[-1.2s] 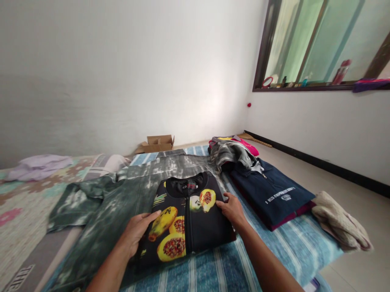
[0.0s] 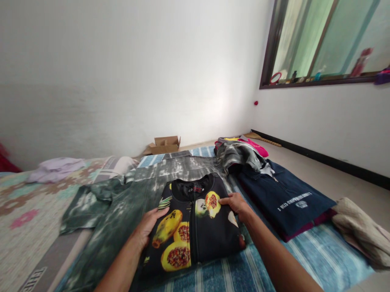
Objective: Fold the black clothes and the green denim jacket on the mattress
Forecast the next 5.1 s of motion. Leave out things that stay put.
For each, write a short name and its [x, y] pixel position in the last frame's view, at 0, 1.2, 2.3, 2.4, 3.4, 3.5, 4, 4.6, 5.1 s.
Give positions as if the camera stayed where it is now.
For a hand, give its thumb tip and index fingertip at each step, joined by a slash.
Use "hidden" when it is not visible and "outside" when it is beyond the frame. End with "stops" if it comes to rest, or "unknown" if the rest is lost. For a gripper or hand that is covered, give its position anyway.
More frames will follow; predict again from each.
black fruit-print zip jacket: [193, 221] [285, 185] [286, 190] [285, 188] [289, 190] stops
green tie-dye denim jacket: [143, 203] [143, 203] [143, 203] [143, 203] [181, 187] [180, 188] [179, 188] [179, 189] [174, 208]
left hand: [172, 210]/[173, 208] [265, 182]/[259, 181] [268, 184]/[266, 186] [268, 184]/[266, 187] [230, 153]/[234, 155] [227, 149]/[231, 150] [248, 152]/[245, 154] [254, 142]/[263, 144] [253, 178]/[255, 181]
right hand: [220, 202]/[221, 200] [297, 166]/[297, 165] [295, 169]/[301, 172] [289, 161]/[293, 160] [264, 168]/[265, 162] [263, 168]/[265, 163] [263, 169]/[265, 163] [263, 170]/[265, 166] [265, 172]/[266, 166]

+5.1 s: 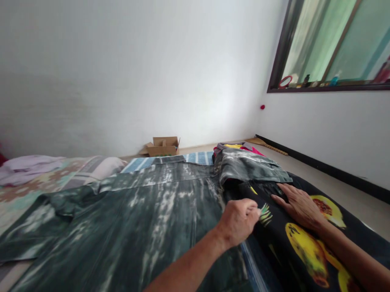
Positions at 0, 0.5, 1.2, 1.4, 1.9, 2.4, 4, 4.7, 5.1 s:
left hand: [260, 212]/[262, 216] [168, 242]/[160, 225] [162, 249]/[154, 230] unknown
right hand: [274, 196]/[275, 186] [280, 205]/[274, 196] [285, 203]/[274, 196] [280, 201]/[272, 194] [278, 200]/[270, 192] [285, 201]/[273, 195] [276, 200]/[271, 192] unknown

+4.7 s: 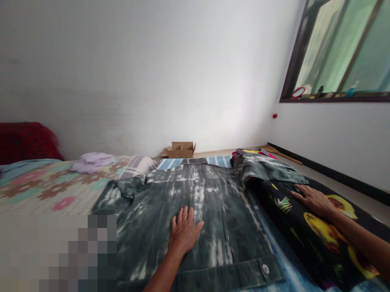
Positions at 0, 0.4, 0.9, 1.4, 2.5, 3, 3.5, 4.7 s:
left hand: [200, 222]/[191, 210] [201, 224]/[192, 212] [202, 225]/[192, 212] [202, 225]/[192, 212] [202, 226]/[193, 212] [202, 225]/[193, 212] [203, 236]/[193, 220] unknown

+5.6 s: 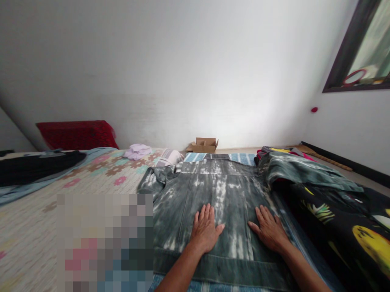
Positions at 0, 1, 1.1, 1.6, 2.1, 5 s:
green tie-dye denim jacket: [213, 209] [213, 209] [213, 209] [213, 209] [216, 194] [218, 208]
right hand: [251, 223]/[257, 209] [277, 222]/[278, 215] [280, 220]/[281, 214] [279, 220]/[278, 220] [276, 223]/[276, 231] [272, 221]/[269, 221]

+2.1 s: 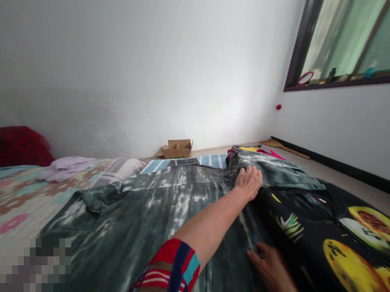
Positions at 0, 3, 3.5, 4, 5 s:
green tie-dye denim jacket: [172, 223] [176, 240] [142, 237] [148, 235] [144, 244]
right hand: [247, 249]/[249, 258] [241, 251]/[238, 252] [179, 268]/[179, 262] [175, 280]/[175, 272] [191, 290]/outside

